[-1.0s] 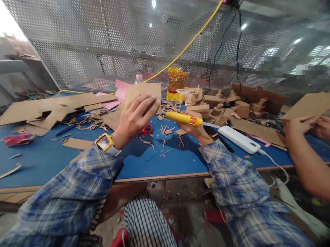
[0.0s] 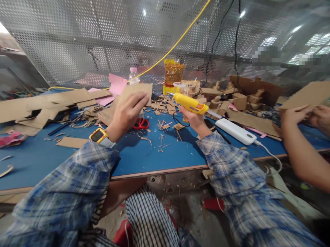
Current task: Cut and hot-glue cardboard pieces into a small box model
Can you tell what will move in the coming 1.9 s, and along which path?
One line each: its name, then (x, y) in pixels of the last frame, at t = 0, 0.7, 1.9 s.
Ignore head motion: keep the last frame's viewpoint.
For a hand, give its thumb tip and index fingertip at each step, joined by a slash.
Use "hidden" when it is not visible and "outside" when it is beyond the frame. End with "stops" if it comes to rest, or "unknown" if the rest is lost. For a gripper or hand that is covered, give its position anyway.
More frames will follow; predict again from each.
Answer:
ribbed cardboard panel: (136, 95) (151, 104) (147, 101)
yellow hot glue gun: (182, 111) (181, 106) (184, 101)
left hand: (144, 104)/(151, 98) (147, 98)/(144, 90) (144, 97)/(139, 91)

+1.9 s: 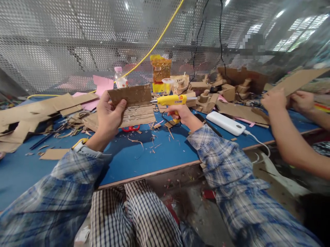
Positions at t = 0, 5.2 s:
left hand: (128, 102)/(123, 96) (132, 104)/(129, 98)

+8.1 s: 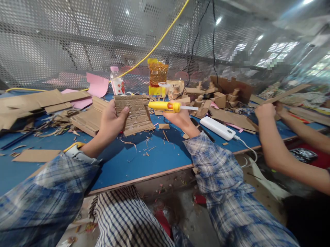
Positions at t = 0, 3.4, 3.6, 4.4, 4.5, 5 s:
ribbed cardboard panel: (134, 114) (144, 130) (145, 131) (148, 132) stops
yellow hot glue gun: (164, 106) (173, 104) (172, 106) (170, 107) (169, 103) (167, 98)
left hand: (130, 107)/(127, 101) (141, 125)/(134, 113) (142, 128)/(135, 116) (144, 137)/(142, 138) stops
right hand: (162, 111)/(168, 111) (166, 106)/(168, 109) (167, 111)/(169, 112) (165, 111)/(168, 110) (167, 108)/(169, 107) (168, 110)/(171, 99)

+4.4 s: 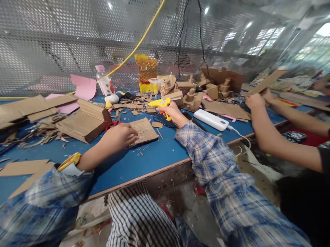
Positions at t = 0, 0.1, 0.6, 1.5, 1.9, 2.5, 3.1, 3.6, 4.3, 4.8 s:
yellow hot glue gun: (161, 104) (159, 100) (154, 95) (153, 107) (152, 116) stops
left hand: (137, 136)/(136, 138) (137, 136)/(135, 138) (136, 136)/(135, 138) (134, 136)/(134, 139) (135, 136)/(137, 140) (139, 136)/(136, 140) (137, 137)/(139, 142) (136, 150)/(138, 141) (137, 150)/(138, 142) (134, 141)/(137, 143)
right hand: (157, 107)/(160, 107) (158, 104)/(161, 104) (160, 107)/(162, 95) (155, 108)/(159, 107) (160, 103)/(167, 110) (153, 145)/(154, 140) (147, 141)/(150, 139) (143, 138)/(142, 138) (145, 135)/(141, 135) (137, 141)/(140, 140)

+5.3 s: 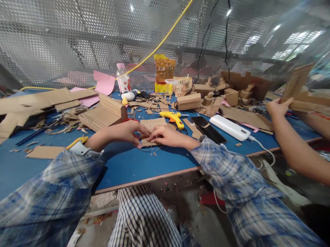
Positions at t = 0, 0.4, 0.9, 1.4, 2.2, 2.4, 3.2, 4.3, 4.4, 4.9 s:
left hand: (140, 147)/(152, 141) (141, 146)/(152, 142) (143, 149)/(150, 142) (145, 151)/(148, 141) (156, 121)/(151, 125) (155, 123)/(150, 128) (151, 115)/(150, 120) (154, 97)/(153, 103) (149, 94)/(148, 102) (161, 106)/(159, 106)
right hand: (152, 141)/(147, 143) (152, 141)/(148, 142) (152, 139)/(150, 140) (150, 134)/(151, 134) (152, 121)/(154, 121) (150, 118)/(156, 123) (151, 116)/(156, 122) (154, 109)/(157, 109) (155, 110)/(159, 110) (159, 102)/(163, 104)

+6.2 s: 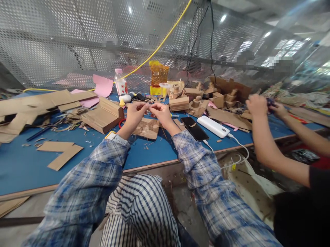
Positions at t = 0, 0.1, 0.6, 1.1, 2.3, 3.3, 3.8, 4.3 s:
left hand: (149, 106)/(151, 107) (150, 106)/(151, 107) (149, 108)/(150, 111) (152, 109)/(151, 112) (151, 109)/(150, 111) (151, 110)/(152, 110) (150, 111)/(151, 112) (149, 113)/(149, 113)
right hand: (147, 107)/(150, 110) (148, 107)/(149, 109) (150, 107)/(152, 110) (155, 106)/(155, 107) (161, 100)/(162, 104) (151, 110)/(152, 112) (150, 111)/(153, 112) (148, 110)/(152, 113)

